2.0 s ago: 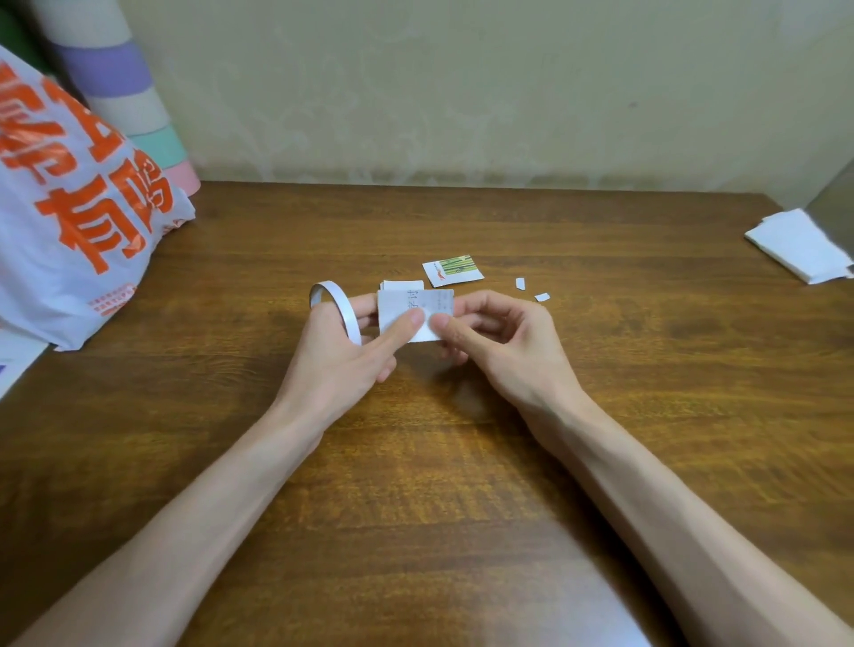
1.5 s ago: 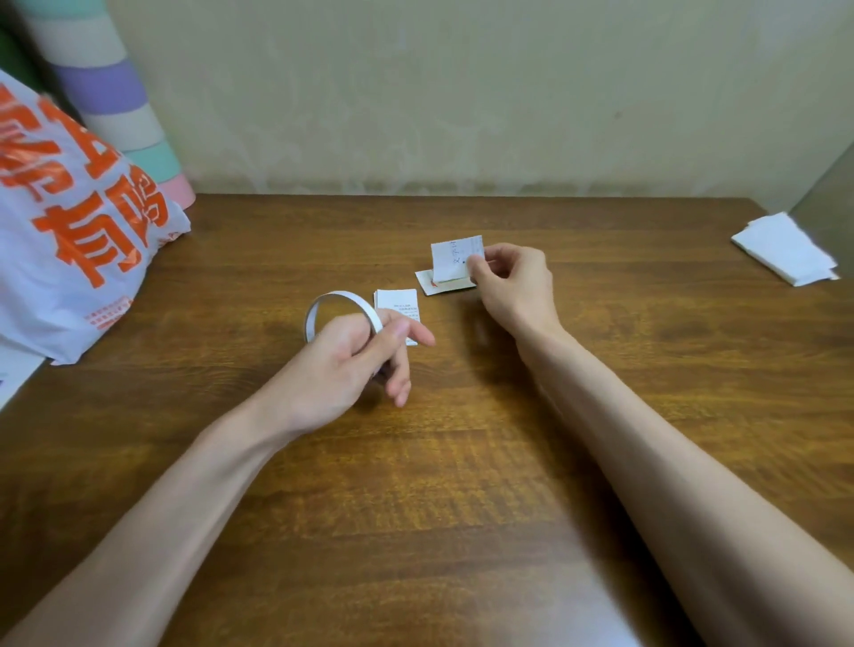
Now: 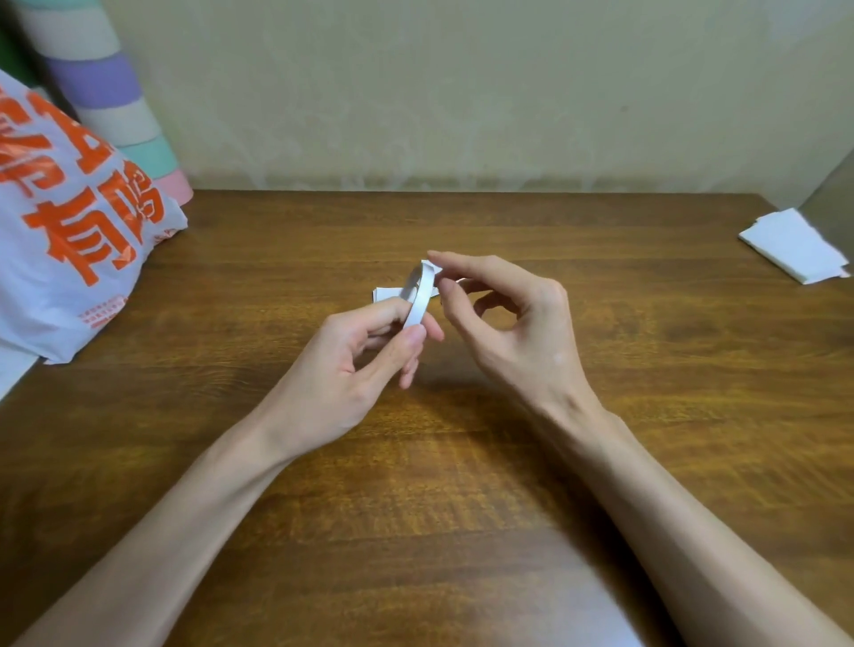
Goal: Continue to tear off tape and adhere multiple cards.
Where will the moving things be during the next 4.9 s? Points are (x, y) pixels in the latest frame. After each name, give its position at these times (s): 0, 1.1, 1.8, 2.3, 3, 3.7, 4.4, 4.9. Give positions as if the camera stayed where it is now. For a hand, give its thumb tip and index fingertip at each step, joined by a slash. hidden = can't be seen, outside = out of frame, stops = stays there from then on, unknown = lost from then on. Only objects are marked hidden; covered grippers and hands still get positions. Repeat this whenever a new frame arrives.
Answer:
white tape roll: (418, 295) (378, 304) (376, 307) (375, 318) (373, 322) (394, 321) (331, 305) (302, 292)
small piece of double-sided tape: hidden hidden hidden hidden hidden (421, 276) (426, 303) (399, 299)
left hand: (423, 330)/(439, 344) (385, 307)/(411, 326) (398, 319)/(413, 338) (395, 317)/(407, 332) (399, 316)/(411, 346) (412, 330)/(422, 366) (412, 306)/(417, 295) (395, 289)/(390, 302)
right hand: (452, 285)/(439, 261) (423, 330)/(406, 289) (413, 329)/(413, 319) (414, 331)/(411, 317) (415, 322)/(420, 327) (418, 305)/(427, 282) (440, 328)/(428, 308) (434, 333)/(400, 301)

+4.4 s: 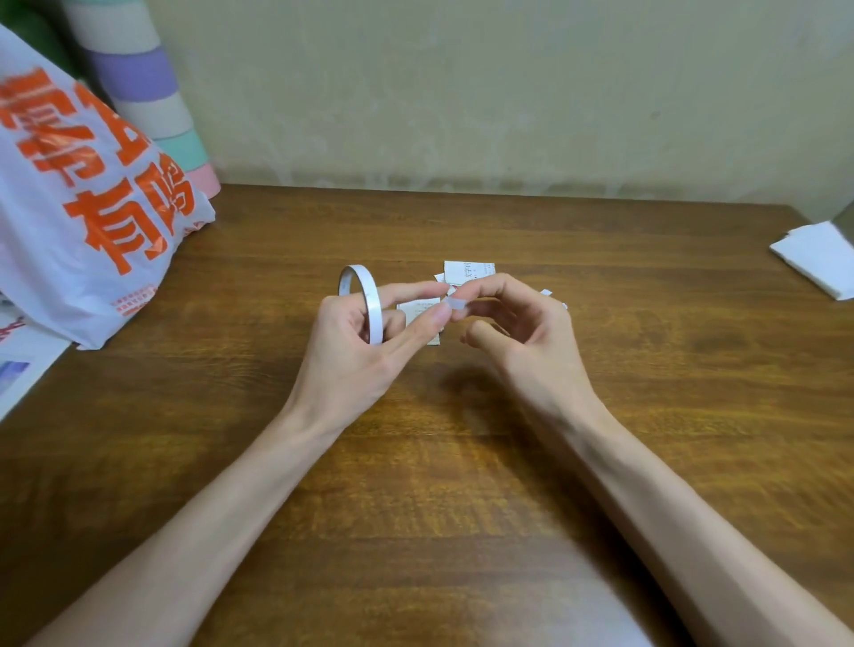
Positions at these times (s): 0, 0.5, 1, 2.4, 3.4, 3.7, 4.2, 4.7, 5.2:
white tape roll: (360, 303) (332, 288) (350, 298) (382, 314) stops
small piece of double-sided tape: (454, 304) (427, 299) (434, 301) (451, 306) (454, 304) (454, 305) (460, 301) stops
left hand: (440, 307)/(446, 296) (424, 289)/(419, 301) (430, 303)/(428, 305) (429, 327)/(454, 302) (429, 328)/(457, 301) (427, 328)/(457, 303) (432, 329)/(467, 296) (425, 335)/(440, 332) (424, 338)/(443, 370)
right hand: (466, 330)/(456, 310) (461, 334)/(429, 301) (454, 314)/(457, 314) (459, 317)/(464, 314) (464, 314)/(457, 311) (465, 309)/(460, 309) (469, 309)/(465, 308) (472, 308)/(473, 315) (473, 308)/(473, 311)

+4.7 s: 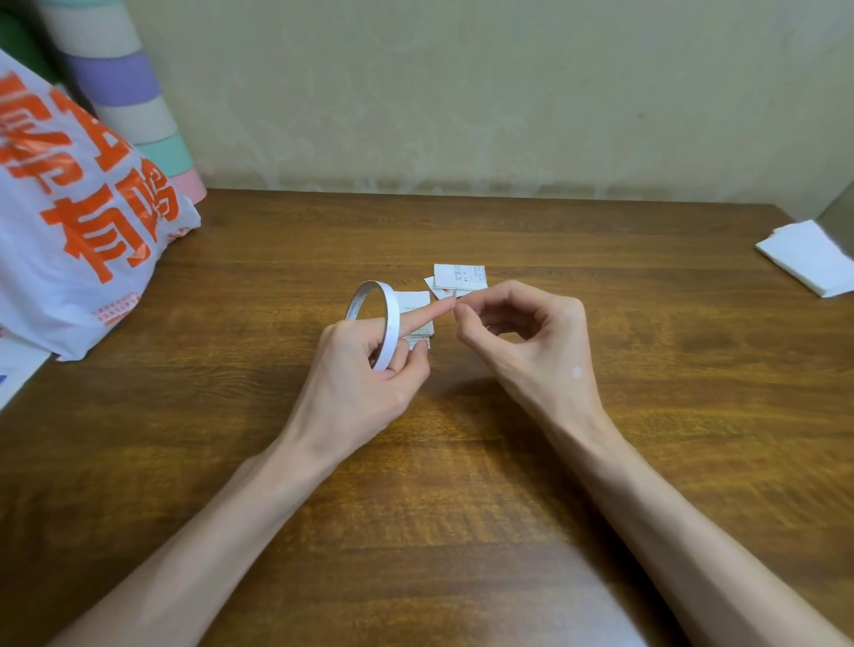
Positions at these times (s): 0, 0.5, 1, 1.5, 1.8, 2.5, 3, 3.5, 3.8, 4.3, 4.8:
white tape roll: (374, 324) (373, 325) (376, 323) (365, 319) (361, 319) (365, 321) (369, 321) (344, 308) (333, 305) (317, 299) (331, 308)
printed white paper card: (412, 312) (412, 312) (412, 312) (412, 312) (412, 312) (412, 312) (412, 312) (412, 312) (412, 312) (414, 307) (462, 357)
small piece of double-sided tape: (455, 303) (454, 302) (455, 311) (445, 310) (439, 304) (436, 298) (439, 301) (417, 285) (403, 281) (370, 241) (390, 263)
small white tape backing scrap: hidden hidden hidden (450, 314) (447, 307) (522, 283) (534, 303) stops
left hand: (415, 340)/(430, 337) (414, 343)/(432, 376) (430, 334)/(458, 310) (436, 322)/(452, 315) (429, 326)/(442, 313) (427, 324)/(439, 300) (428, 328)/(445, 306) (403, 311)/(414, 289) (391, 306)/(402, 284) (398, 289)/(376, 251) (408, 312)/(397, 282)
right hand: (461, 312)/(462, 319) (463, 312)/(462, 315) (458, 320)/(461, 324) (453, 321)/(459, 324) (456, 311)/(460, 315) (534, 293)/(527, 290) (561, 294)/(559, 291) (465, 315)/(466, 293) (415, 322)/(419, 297) (420, 326)/(414, 285) (473, 330)/(463, 331)

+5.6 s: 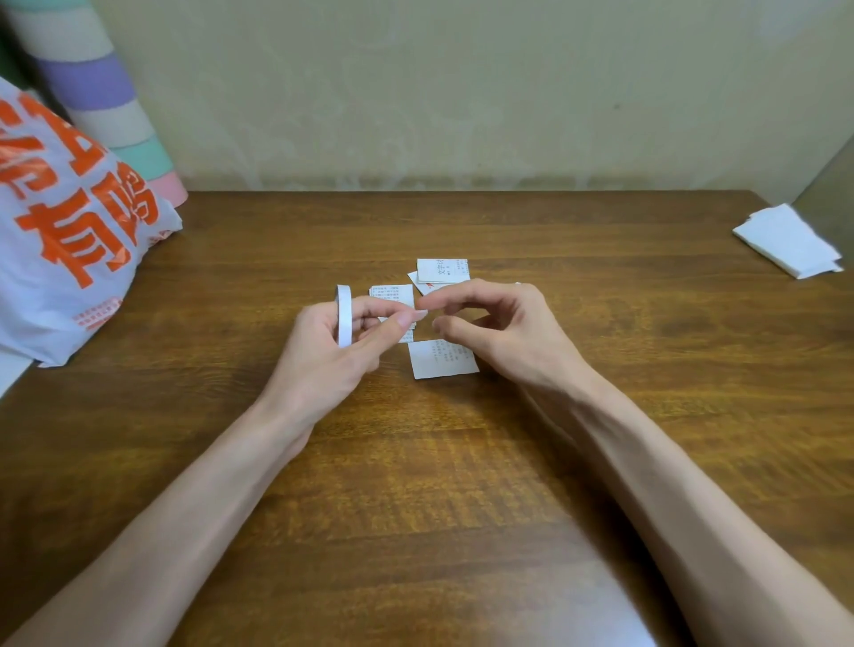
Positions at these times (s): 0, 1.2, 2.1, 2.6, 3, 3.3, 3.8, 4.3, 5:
white tape roll: (343, 316) (344, 324) (346, 329) (348, 332) (353, 334) (356, 336) (357, 335) (357, 335) (345, 330)
small piece of double-sided tape: (419, 315) (426, 302) (442, 337) (440, 352) (439, 352) (440, 355) (441, 354) hidden hidden
left hand: (407, 311)/(418, 311) (408, 323)/(419, 292) (428, 358)/(415, 329) (429, 361)/(418, 347) (428, 362)/(432, 343) (431, 358)/(437, 349) (430, 359)/(436, 349) (429, 359)/(436, 349) (428, 360)/(416, 347)
right hand: (443, 323)/(427, 310) (441, 305)/(438, 315) (455, 316)/(452, 345) (450, 332)/(448, 357) (449, 337)/(447, 359) (448, 338)/(448, 361) (451, 337)/(457, 357) (440, 344)/(456, 350) (430, 342)/(451, 334)

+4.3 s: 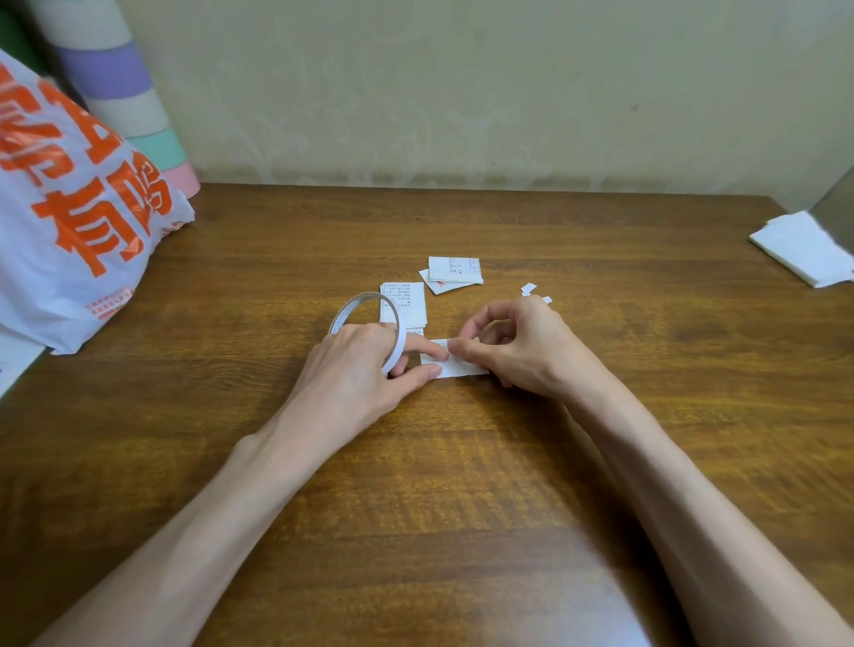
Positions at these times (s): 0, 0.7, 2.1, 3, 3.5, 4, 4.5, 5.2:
white tape roll: (368, 332) (356, 326) (358, 326) (315, 310) (332, 298) (334, 310) (315, 307) (326, 313)
printed white paper card: (403, 304) (403, 304) (403, 304) (403, 304) (416, 301) (430, 335) (438, 353) (436, 359)
left hand: (440, 358)/(447, 349) (439, 359)/(427, 345) (439, 361)/(432, 343) (385, 326)/(387, 323) (391, 298)/(396, 315) (402, 318)/(396, 322) (389, 315)/(384, 309) (402, 342)/(395, 337)
right hand: (451, 343)/(467, 350) (440, 341)/(462, 334) (462, 347)/(464, 328) (403, 312)/(409, 292) (410, 301)/(425, 252) (449, 317)/(441, 319) (445, 327)/(450, 331) (444, 334)/(449, 339)

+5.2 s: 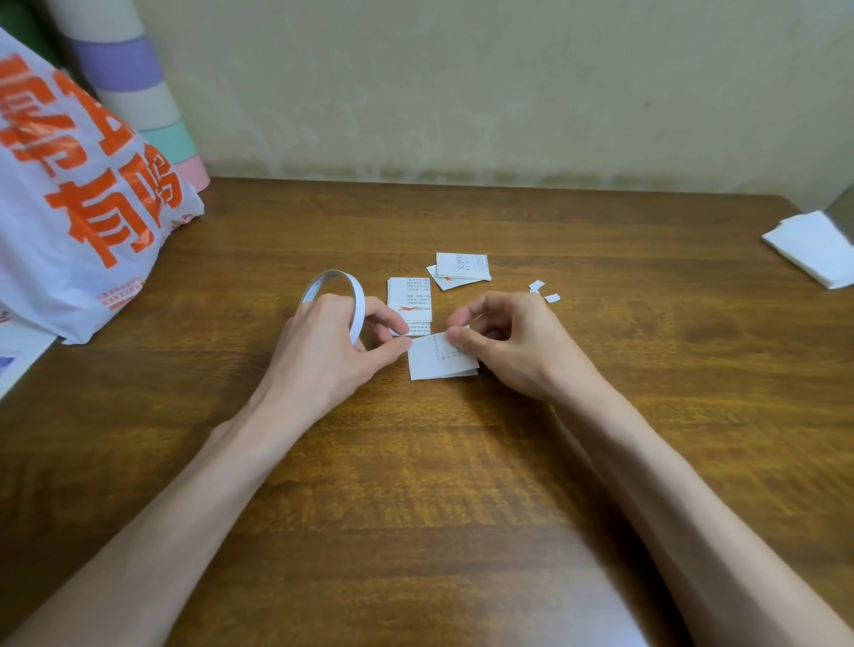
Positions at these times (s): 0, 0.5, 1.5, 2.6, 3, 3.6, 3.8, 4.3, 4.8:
printed white paper card: (443, 355) (444, 352) (442, 355) (440, 357) (440, 356) (441, 359) (438, 360) (429, 328) (423, 318)
left hand: (409, 337)/(402, 332) (401, 326)/(397, 325) (407, 346)/(405, 345) (427, 358)/(402, 352) (428, 356)/(402, 346) (427, 357)/(407, 333) (428, 357)/(409, 331) (419, 322)/(423, 323) (418, 308)/(423, 293)
right hand: (451, 330)/(457, 335) (450, 322)/(455, 328) (447, 330)/(454, 333) (443, 337)/(454, 336) (418, 349)/(446, 333) (451, 355)/(447, 331) (440, 370)/(444, 340) (432, 337)/(438, 291) (435, 311)/(445, 331)

